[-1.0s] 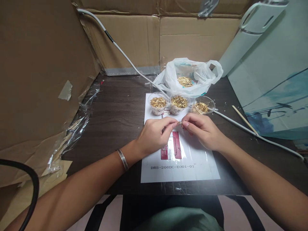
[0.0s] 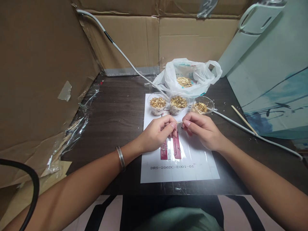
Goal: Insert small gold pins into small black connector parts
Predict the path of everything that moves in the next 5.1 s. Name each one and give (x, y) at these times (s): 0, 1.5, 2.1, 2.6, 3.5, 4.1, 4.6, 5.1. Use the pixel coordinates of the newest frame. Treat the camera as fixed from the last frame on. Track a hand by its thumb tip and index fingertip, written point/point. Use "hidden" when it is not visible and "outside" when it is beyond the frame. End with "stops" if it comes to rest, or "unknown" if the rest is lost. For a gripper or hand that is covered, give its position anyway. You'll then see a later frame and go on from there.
left hand: (176, 124)/(175, 132) (176, 122)/(177, 130) (177, 124)/(177, 128) (176, 124)/(177, 130) (173, 123)/(176, 129) (173, 122)/(173, 127) stops
right hand: (184, 122)/(186, 130) (182, 123)/(184, 131) (183, 121)/(185, 130) (182, 124)/(186, 132) (179, 122)/(179, 130) (179, 122)/(179, 131) (179, 120)/(179, 129) (180, 121)/(180, 131)

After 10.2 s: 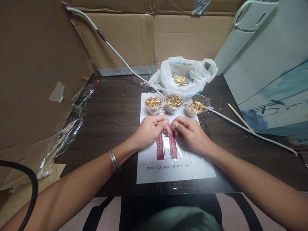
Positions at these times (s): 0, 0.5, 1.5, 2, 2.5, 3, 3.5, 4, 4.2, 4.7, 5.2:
small gold pin assembly: (171, 123) (171, 122) (173, 120) (173, 121) (178, 80) hidden hidden hidden hidden hidden hidden
small gold pin sleeve: hidden hidden hidden hidden hidden hidden hidden hidden (151, 98) (165, 117) (164, 115)
left hand: (170, 123)/(172, 131) (170, 122)/(172, 129) (175, 127)/(173, 118) (171, 122)/(172, 124) (177, 133)/(172, 123) (155, 137)/(151, 148) (154, 135)/(151, 141) (155, 129)/(163, 134) (157, 128)/(165, 131) (169, 122)/(171, 119) (165, 115)/(165, 131)
right hand: (173, 123)/(175, 133) (172, 122)/(174, 133) (177, 121)/(176, 123) (177, 122)/(177, 124) (180, 81)/(179, 82) (184, 78)/(178, 78) (159, 98)/(155, 101) (160, 101)/(156, 104) (158, 97)/(155, 101) (166, 117)/(164, 121) (176, 100)/(171, 101)

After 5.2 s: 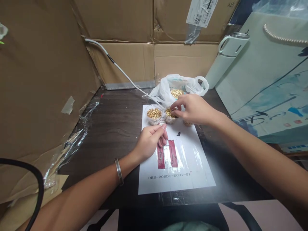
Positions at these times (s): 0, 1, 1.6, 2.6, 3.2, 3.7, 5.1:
small gold pin sleeve: (165, 125) (172, 128) (173, 129) (173, 128) (172, 130) (172, 136) (173, 139)
left hand: (166, 125)/(166, 139) (172, 131)/(175, 128) (178, 135)/(174, 131) (175, 132)/(175, 130) (174, 133)/(176, 133) (173, 138)/(175, 141) (172, 141)/(173, 145)
right hand: (175, 111)/(171, 112) (176, 127)/(176, 129) (175, 127)/(174, 129) (175, 128)/(174, 129) (173, 130)/(173, 133) (178, 133)/(176, 135) (176, 136)/(175, 138)

